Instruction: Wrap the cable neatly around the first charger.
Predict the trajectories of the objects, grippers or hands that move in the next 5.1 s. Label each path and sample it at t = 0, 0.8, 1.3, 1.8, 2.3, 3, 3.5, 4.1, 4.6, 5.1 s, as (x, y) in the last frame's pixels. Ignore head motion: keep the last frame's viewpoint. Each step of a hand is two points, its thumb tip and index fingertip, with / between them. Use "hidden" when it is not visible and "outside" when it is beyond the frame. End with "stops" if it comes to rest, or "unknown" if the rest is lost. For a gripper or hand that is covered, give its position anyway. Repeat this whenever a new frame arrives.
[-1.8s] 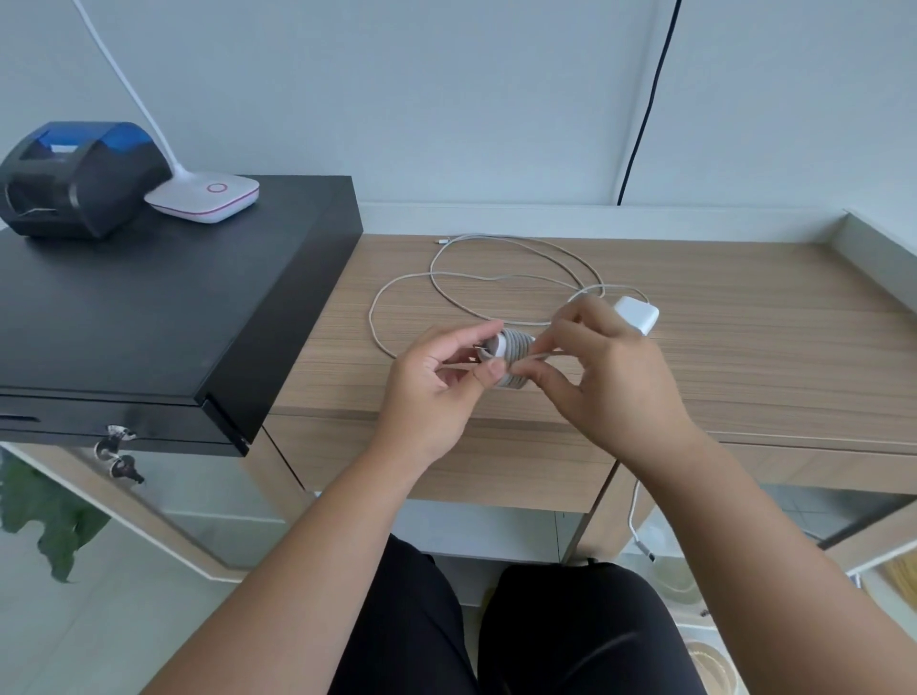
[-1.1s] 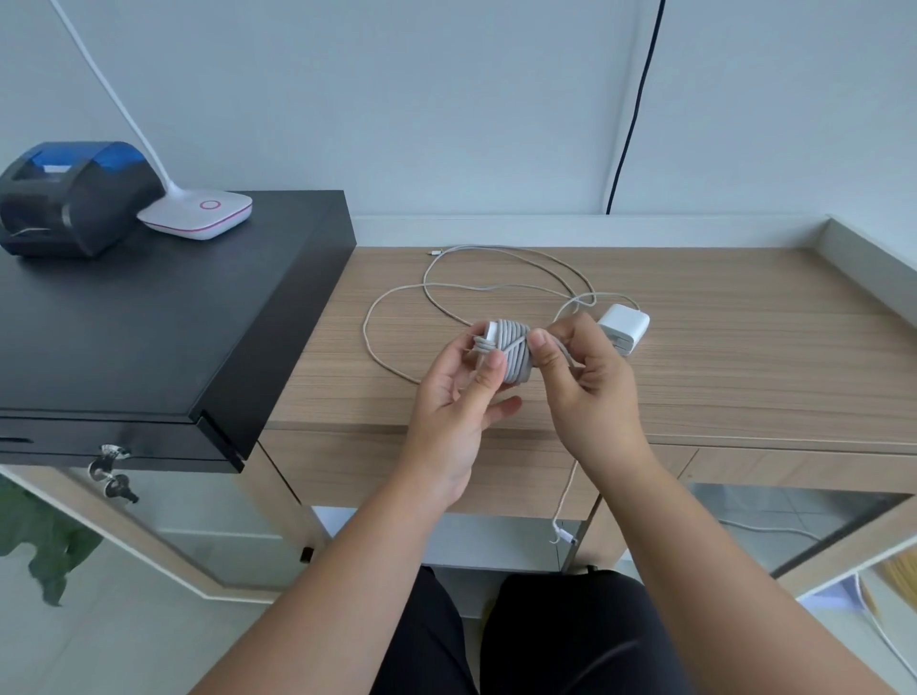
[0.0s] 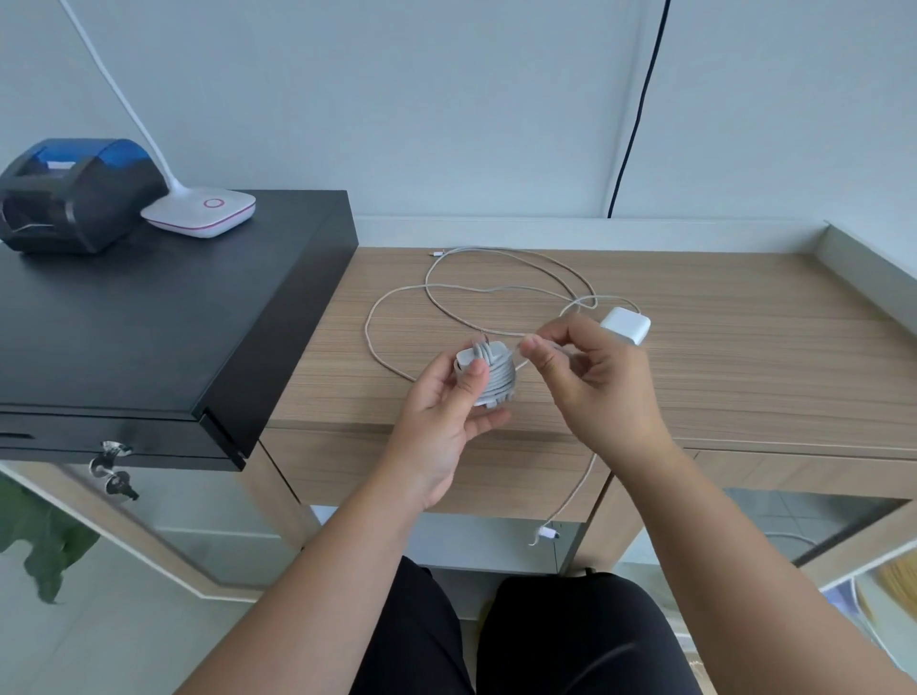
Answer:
white charger with cable: (489, 373) (490, 365) (495, 356) (511, 372) (514, 377) (518, 368) (515, 363) (508, 359) (502, 364) (505, 395)
left hand: (483, 363)/(497, 348) (484, 351)/(479, 324) (469, 338)/(501, 338) (490, 357)/(513, 351) (495, 362)/(516, 353) (508, 359)/(520, 341) (500, 348)/(524, 349) (514, 351)/(514, 341) (497, 358)/(507, 342) (510, 402)/(513, 362)
right hand: (527, 342)/(534, 358) (527, 331)/(529, 338) (507, 387)/(505, 321) (526, 399)/(530, 345) (529, 401)/(535, 353) (524, 396)/(538, 347) (509, 390)/(531, 347) (520, 385)/(533, 351) (531, 390)/(532, 367) (545, 400)/(559, 403)

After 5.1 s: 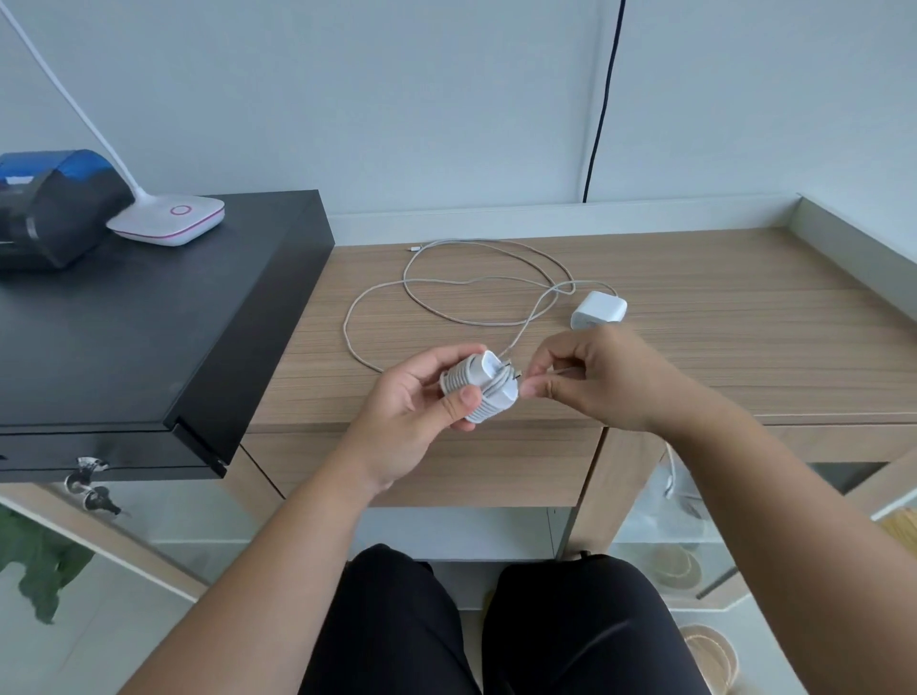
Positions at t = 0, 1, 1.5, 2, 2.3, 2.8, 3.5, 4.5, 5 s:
white charger with cable: (480, 385) (476, 355) (494, 374) (513, 416) (507, 407) (497, 394) (496, 374) (508, 388) (516, 387)
left hand: (484, 392)/(485, 352) (480, 351)/(474, 317) (488, 355)/(495, 343) (532, 423)/(530, 379) (543, 429)/(517, 391) (516, 384)/(508, 353) (494, 349)/(490, 339) (493, 374)/(513, 375) (524, 400)/(509, 357)
right hand: (520, 388)/(534, 390) (520, 360)/(509, 350) (524, 379)/(528, 378) (543, 388)/(549, 384) (530, 375)/(531, 387) (526, 383)/(512, 379) (559, 361)/(550, 353) (529, 412)/(536, 383) (550, 405)/(557, 384)

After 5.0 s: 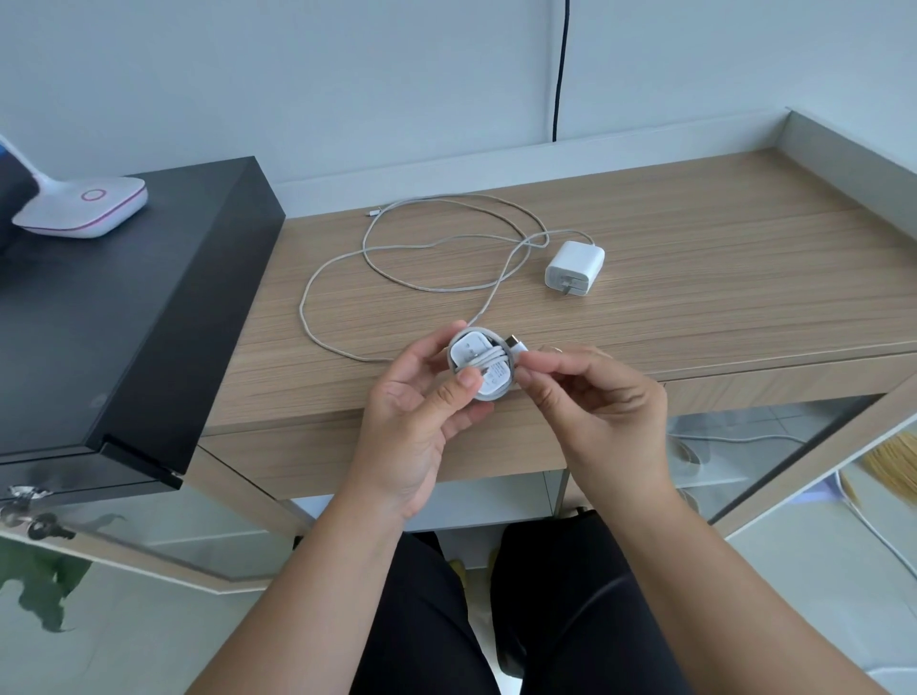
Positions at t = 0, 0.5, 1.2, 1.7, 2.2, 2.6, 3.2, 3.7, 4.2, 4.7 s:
white charger with cable: (480, 363) (479, 368) (465, 371) (450, 378) (468, 388) (466, 382) (472, 382) (465, 398) (476, 409) (462, 387)
left hand: (488, 377)/(470, 329) (482, 384)/(455, 331) (477, 390)/(474, 342) (476, 406)/(436, 319) (478, 416)/(465, 338) (482, 424)/(450, 330) (489, 420)/(472, 340) (482, 441)/(458, 350) (483, 445)/(461, 353) (477, 416)/(441, 333)
right hand: (519, 377)/(524, 354) (520, 370)/(528, 346) (518, 362)/(505, 354) (493, 379)/(486, 368) (504, 398)/(503, 372) (508, 398)/(501, 380) (502, 388)/(504, 376) (485, 449)/(484, 349) (492, 443)/(477, 347) (486, 420)/(476, 349)

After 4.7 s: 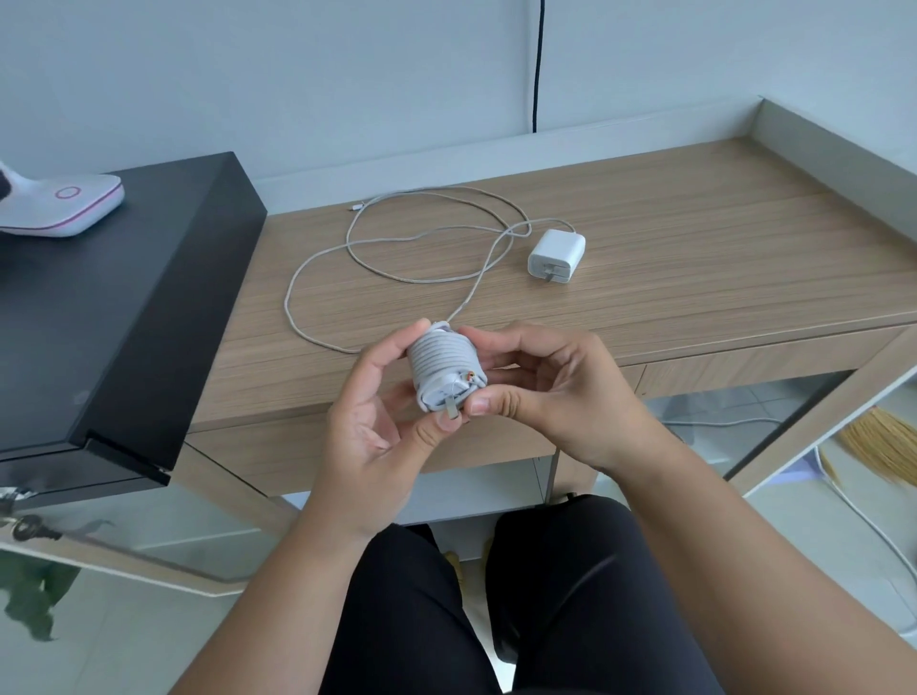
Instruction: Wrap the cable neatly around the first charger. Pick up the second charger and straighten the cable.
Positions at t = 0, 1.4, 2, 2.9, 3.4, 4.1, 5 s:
white charger with cable: (446, 368) (353, 367) (329, 353) (269, 349) (269, 341) stops
white charger with cable: (556, 255) (556, 255) (556, 255) (556, 255) (556, 255) (557, 255) (493, 239)
left hand: (461, 397)/(425, 319) (363, 388)/(331, 324) (291, 350)/(292, 310) (265, 396)/(241, 345) (280, 388)/(274, 349) (485, 334)/(495, 314) (533, 153)/(544, 196)
right hand: (471, 402)/(460, 334) (379, 401)/(362, 341) (355, 387)/(357, 314) (288, 337)/(286, 337) (337, 329)/(327, 303) (541, 281)/(556, 236) (540, 255)/(555, 178)

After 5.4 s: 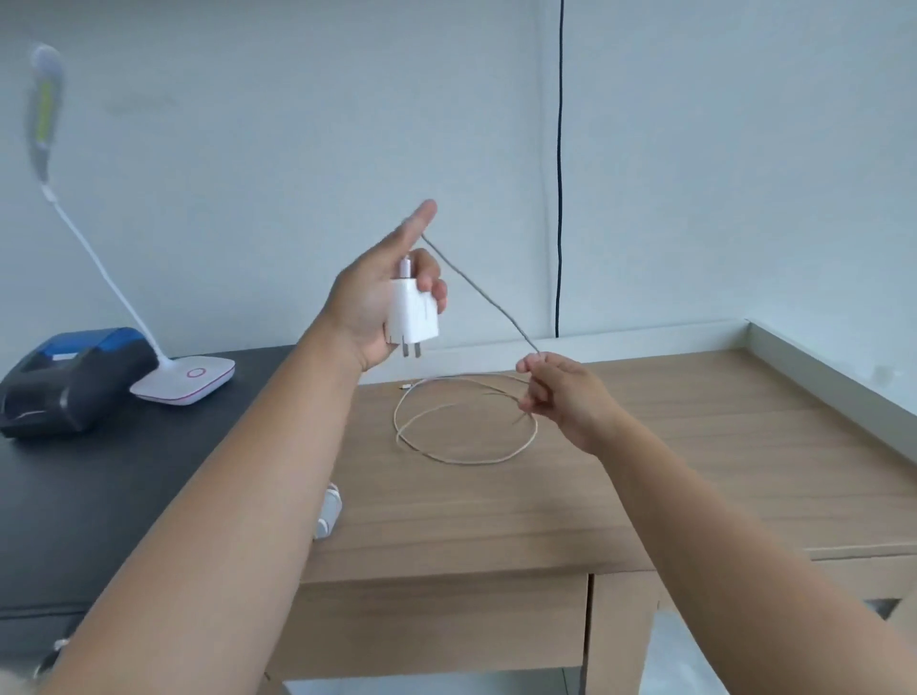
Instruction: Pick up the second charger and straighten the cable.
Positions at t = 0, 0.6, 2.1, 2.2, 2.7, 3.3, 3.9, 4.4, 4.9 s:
white charger with cable: (411, 311) (395, 329) (466, 354) (483, 366) (368, 327) (501, 380) (439, 352) (466, 367) (483, 372)
left hand: (424, 228)/(446, 213) (370, 252)/(380, 255) (487, 299)/(497, 298) (514, 314)/(522, 314) (364, 310)/(359, 302) (539, 327)/(545, 333) (445, 302)/(446, 307) (500, 331)/(500, 338) (514, 322)/(507, 346)
right hand: (530, 359)/(522, 374) (645, 320)/(641, 329) (577, 311)/(579, 334) (555, 301)/(560, 326) (665, 308)/(664, 333) (560, 308)/(550, 318) (688, 303)/(669, 306) (745, 400)/(728, 383) (558, 369)/(553, 330)

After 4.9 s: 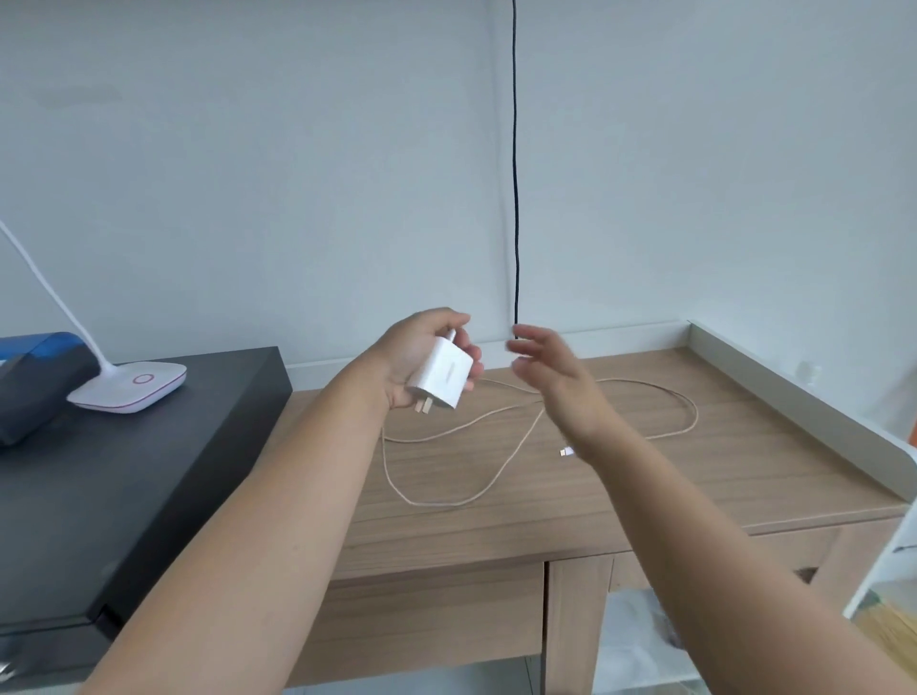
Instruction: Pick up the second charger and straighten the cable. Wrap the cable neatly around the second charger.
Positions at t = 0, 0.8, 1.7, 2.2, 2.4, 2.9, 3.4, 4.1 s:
white charger with cable: (441, 371) (324, 470) (366, 434) (376, 475) (400, 491) (413, 523) (354, 471) (402, 536)
left hand: (471, 323)/(464, 346) (350, 418)/(378, 414) (358, 447)/(348, 408) (385, 480)/(353, 449) (406, 491)/(382, 450) (405, 530)/(397, 477) (360, 473)/(334, 445) (402, 546)/(401, 498)
right hand: (513, 367)/(509, 330) (476, 352)/(482, 372) (453, 472)/(439, 474) (402, 500)/(403, 513) (412, 472)/(428, 483) (402, 463)/(417, 490) (401, 510)/(408, 517) (393, 483)/(438, 487)

